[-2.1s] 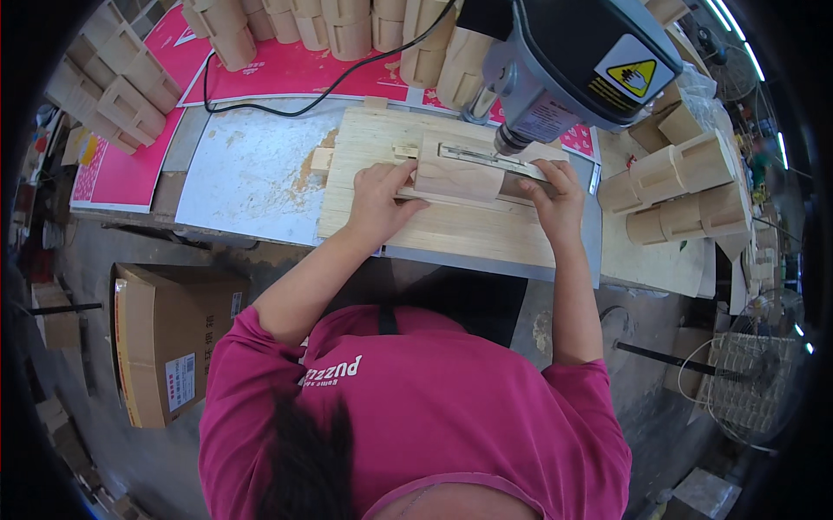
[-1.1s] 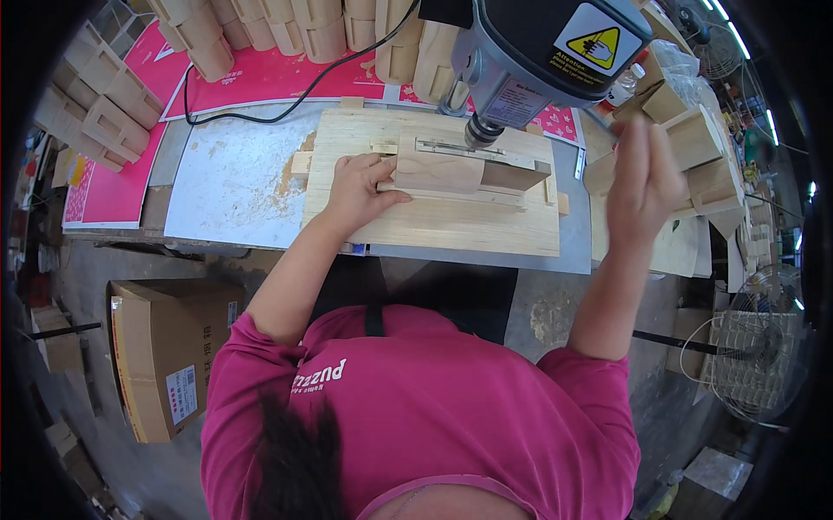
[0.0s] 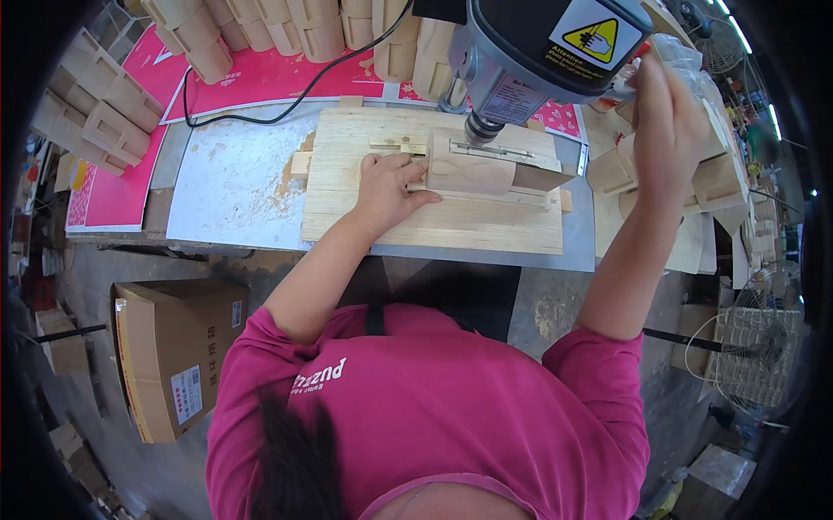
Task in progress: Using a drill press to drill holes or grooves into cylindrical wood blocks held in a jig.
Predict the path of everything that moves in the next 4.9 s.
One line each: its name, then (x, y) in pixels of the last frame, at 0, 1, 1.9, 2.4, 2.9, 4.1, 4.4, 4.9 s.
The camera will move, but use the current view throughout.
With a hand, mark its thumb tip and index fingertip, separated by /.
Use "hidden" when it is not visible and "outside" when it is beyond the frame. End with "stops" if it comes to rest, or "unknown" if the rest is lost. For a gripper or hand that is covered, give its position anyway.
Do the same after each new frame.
grooved cylindrical wood block: (471, 164) (470, 166) (320, 258) (345, 273) (419, 243) (444, 161) stops
wooden jig with metal guide strip: (531, 178) (530, 178) (452, 271) (468, 279) (492, 255) (506, 173) stops
drill press feed lever: (621, 94) hidden hidden hidden hidden hidden hidden (585, 124)
left hand: (432, 200)/(429, 168) (439, 201)/(431, 173) (280, 236)/(285, 258) (311, 249)/(309, 269) (378, 239)/(378, 240) (411, 198)/(407, 167) stops
right hand: (642, 66)/(632, 81) (620, 9)/(608, 13) (505, 265)/(506, 244) (521, 275)/(522, 256) (512, 255)/(513, 238) (532, 161)/(540, 137) (655, 32)/(649, 17) (605, 154)/(591, 144)

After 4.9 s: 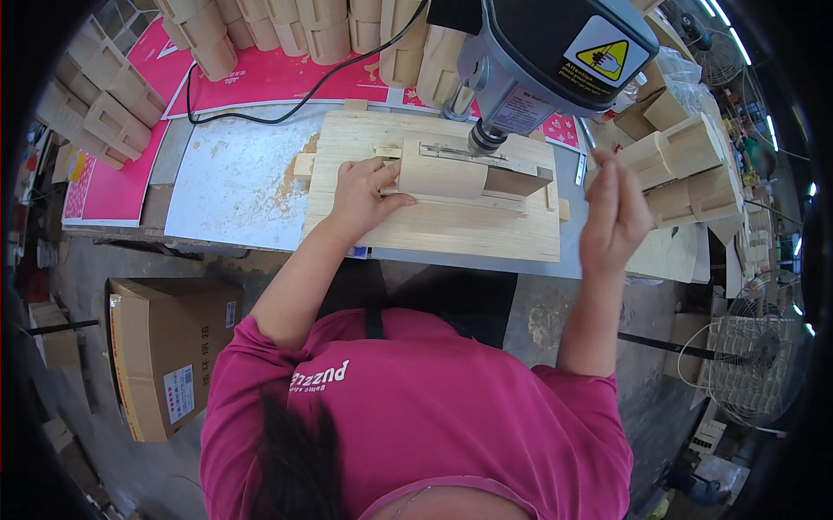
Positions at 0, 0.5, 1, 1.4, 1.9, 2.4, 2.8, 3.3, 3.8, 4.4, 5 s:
grooved cylindrical wood block: (444, 169) (443, 170) (468, 171) (472, 171) (478, 172) (453, 180) (294, 214) (153, 169) (74, 101) (83, 97) (81, 100)
wooden jig with metal guide strip: (505, 181) (505, 181) (525, 184) (525, 185) (537, 188) (513, 195) (477, 255) (464, 263) stops
drill press feed lever: (588, 135) (583, 164) (616, 95) (566, 142) hidden hidden hidden hidden hidden hidden hidden
left hand: (410, 204)/(406, 169) (408, 203)/(406, 168) (440, 205)/(436, 172) (437, 205)/(433, 173) (437, 206)/(431, 173) (423, 213)/(418, 188) (250, 195)/(263, 196) (147, 164)/(145, 175) (80, 98)/(68, 105) (83, 88)/(73, 87) outside/(167, 1)
right hand: (606, 164)/(594, 155) (586, 165)/(579, 156) (645, 68)/(637, 82) (553, 179)/(550, 164) (635, 35)/(624, 35) (528, 194)/(532, 177) (523, 226)/(518, 218) (500, 232)/(498, 225) (503, 236)/(503, 229) (503, 243)/(503, 238) (496, 248)/(497, 239)

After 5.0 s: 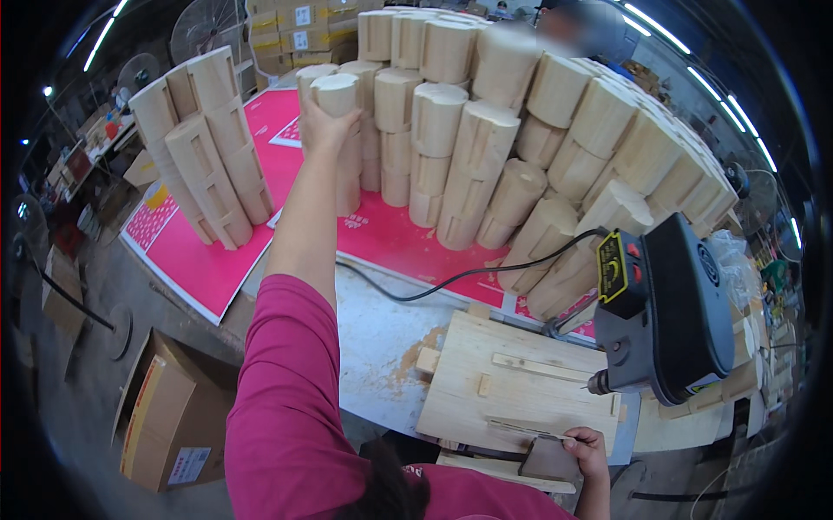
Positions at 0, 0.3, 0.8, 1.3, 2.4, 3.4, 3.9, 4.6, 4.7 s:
grooved cylindrical wood block: (502, 70) (502, 70) (496, 69) (485, 39) (462, 404) (519, 410) (538, 403) (532, 373) (532, 373)
wooden jig with metal guide strip: (536, 456) (536, 458) (533, 461) (531, 459) (557, 426) (569, 426) (584, 422) (583, 391) (583, 392)
left hand: (359, 114)/(310, 97) (357, 112)/(308, 95) (517, 80)/(468, 44) (513, 63)/(471, 28) (490, 409)/(495, 383) (492, 341)/(509, 336) (515, 433)/(514, 401) (501, 404)/(509, 373) (502, 404)/(510, 375)
right hand: (564, 445)/(565, 436) (561, 445)/(562, 439) (557, 448)/(557, 441) (551, 448)/(551, 440) (585, 426)/(588, 414) (580, 427)/(588, 414) (593, 419)/(606, 406) (614, 385)/(632, 358) (645, 367)/(666, 338)

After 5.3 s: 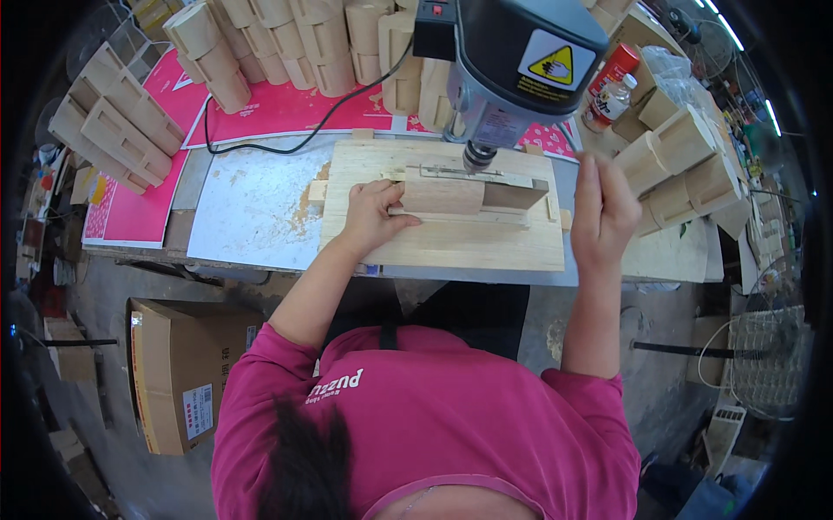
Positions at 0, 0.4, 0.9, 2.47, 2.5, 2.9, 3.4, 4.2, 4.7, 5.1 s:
grooved cylindrical wood block: (444, 191) (445, 190) (473, 195) (471, 193) (471, 194) (365, 243) (333, 261) (389, 259) (395, 258) (434, 262)
wooden jig with metal guide strip: (502, 196) (502, 197) (528, 201) (527, 196) (526, 197) (478, 271) (476, 271) (497, 278) stops
drill press feed lever: (575, 135) (552, 151) hidden hidden hidden hidden hidden hidden hidden hidden
left hand: (414, 224)/(408, 193) (415, 225)/(411, 195) (443, 227)/(436, 200) (447, 220)/(436, 201) (445, 222)/(433, 204) (327, 266)/(307, 251) (298, 233)/(298, 254) (364, 235)/(348, 262) (373, 243)/(355, 266) (398, 239)/(390, 263)
right hand: (583, 162)/(581, 161) (537, 188)/(535, 176) (589, 23)/(587, 37) (533, 182)/(537, 156) (530, 193)/(534, 167) (507, 257)/(505, 244) (519, 273)/(520, 248) (536, 281)/(538, 260) (530, 280)/(533, 258) (509, 273)/(511, 251)

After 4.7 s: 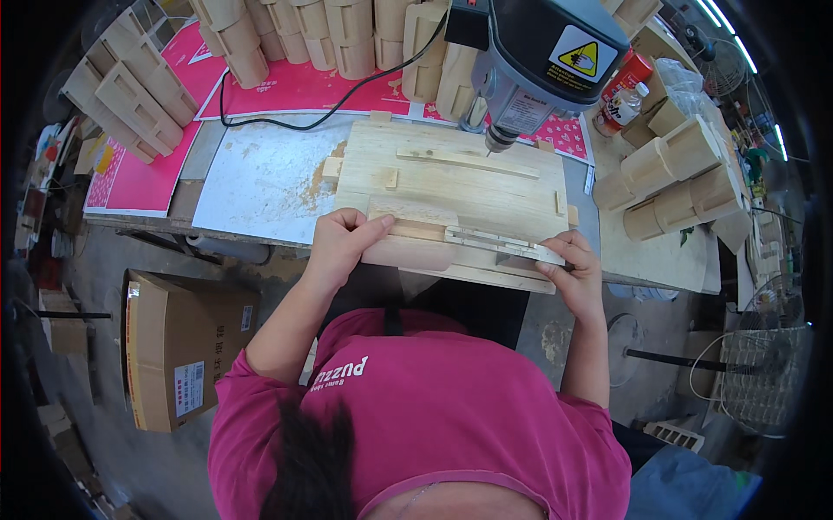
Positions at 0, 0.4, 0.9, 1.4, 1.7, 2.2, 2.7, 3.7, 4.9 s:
grooved cylindrical wood block: (407, 235) (446, 241) (475, 180) (460, 176) (459, 174) (459, 175) (463, 177) (485, 178) (339, 199)
wooden jig with metal guide strip: (502, 261) (506, 258) (525, 199) (515, 185) (517, 186) (515, 186) (521, 188) (532, 190) (491, 244)
drill press feed lever: hidden hidden hidden hidden hidden (581, 139) (610, 113) (568, 147) hidden
left hand: (387, 218)/(367, 240) (413, 215)/(402, 240) (441, 222)/(436, 175) (427, 208)/(426, 174) (426, 207)/(425, 175) (426, 207)/(427, 173) (432, 209)/(432, 176) (453, 210)/(451, 182) (305, 173)/(314, 190)
right hand: (537, 268)/(541, 247) (517, 260)/(520, 238) (532, 200)/(538, 184) (534, 176)/(541, 149) (625, 48)/(620, 36) (578, 169)/(574, 168) (619, 95)/(618, 108) (560, 177)/(556, 173) (528, 244)/(533, 223)

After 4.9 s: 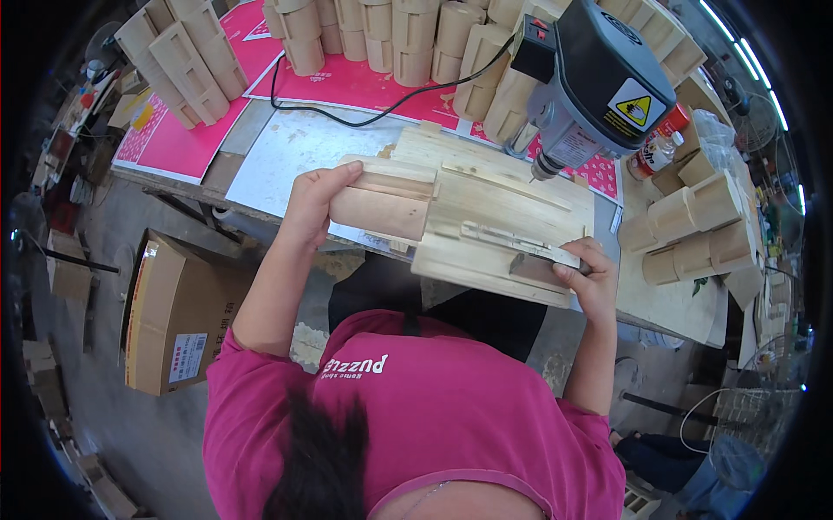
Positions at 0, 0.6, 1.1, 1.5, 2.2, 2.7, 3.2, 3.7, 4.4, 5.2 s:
grooved cylindrical wood block: (383, 198) (479, 226) (513, 196) (496, 190) (495, 192) (494, 195) (517, 200) (520, 201) (520, 201) (320, 189)
wooden jig with metal guide strip: (518, 264) (530, 252) (557, 217) (548, 212) (547, 213) (547, 212) (567, 220) (563, 219) (569, 220) (481, 289)
drill press feed lever: hidden hidden hidden hidden (615, 171) (634, 168) (644, 148) (603, 180) hidden hidden
left hand: (355, 166)/(359, 185) (456, 224)/(449, 224) (475, 229)/(477, 188) (458, 219)/(465, 184) (458, 220)/(465, 185) (461, 221)/(467, 185) (481, 226)/(487, 193) (483, 225)/(490, 191) (490, 227)/(487, 198) (275, 187)/(309, 177)
right hand: (553, 270)/(560, 250) (539, 259)/(545, 240) (566, 219)/(577, 206) (577, 196)/(593, 172) (619, 201)/(614, 195) (644, 166)/(638, 172) (659, 146)/(651, 160) (595, 212)/(589, 200) (615, 168)/(614, 153) (511, 262)/(510, 258)

